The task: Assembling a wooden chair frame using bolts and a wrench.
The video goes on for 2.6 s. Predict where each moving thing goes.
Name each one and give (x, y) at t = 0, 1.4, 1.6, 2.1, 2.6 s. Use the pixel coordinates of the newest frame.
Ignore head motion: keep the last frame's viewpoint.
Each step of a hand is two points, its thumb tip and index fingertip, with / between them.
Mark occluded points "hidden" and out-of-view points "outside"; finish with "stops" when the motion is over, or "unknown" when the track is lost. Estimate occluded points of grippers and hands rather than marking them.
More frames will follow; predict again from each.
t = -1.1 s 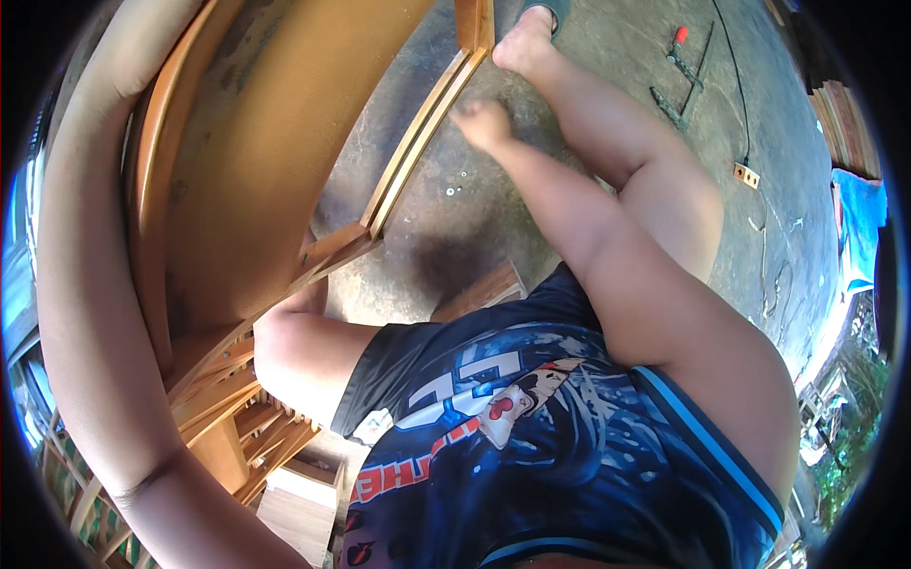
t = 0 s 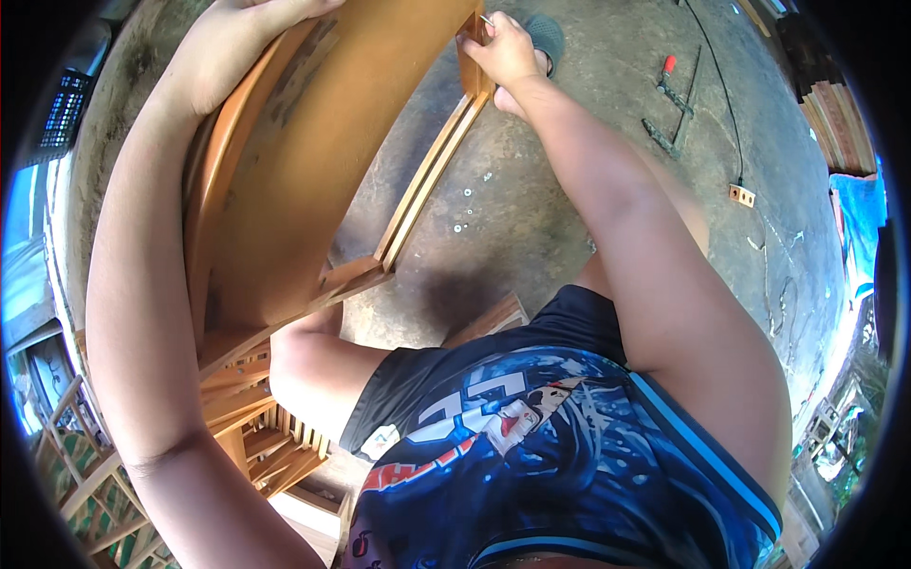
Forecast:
wooden chair frame: (320, 171) (353, 134) (357, 132) (354, 132) (301, 201)
small metal bolt: (485, 20) hidden hidden hidden (517, 32)
left hand: outside/(313, 25) (338, 2)/(316, 44) (338, 2)/(313, 44) (333, 0)/(309, 42) (245, 62)/(209, 106)
right hand: (463, 40)/(489, 31) (488, 13)/(479, 13) (484, 13)/(478, 11) (482, 15)/(479, 13) (470, 42)/(487, 54)

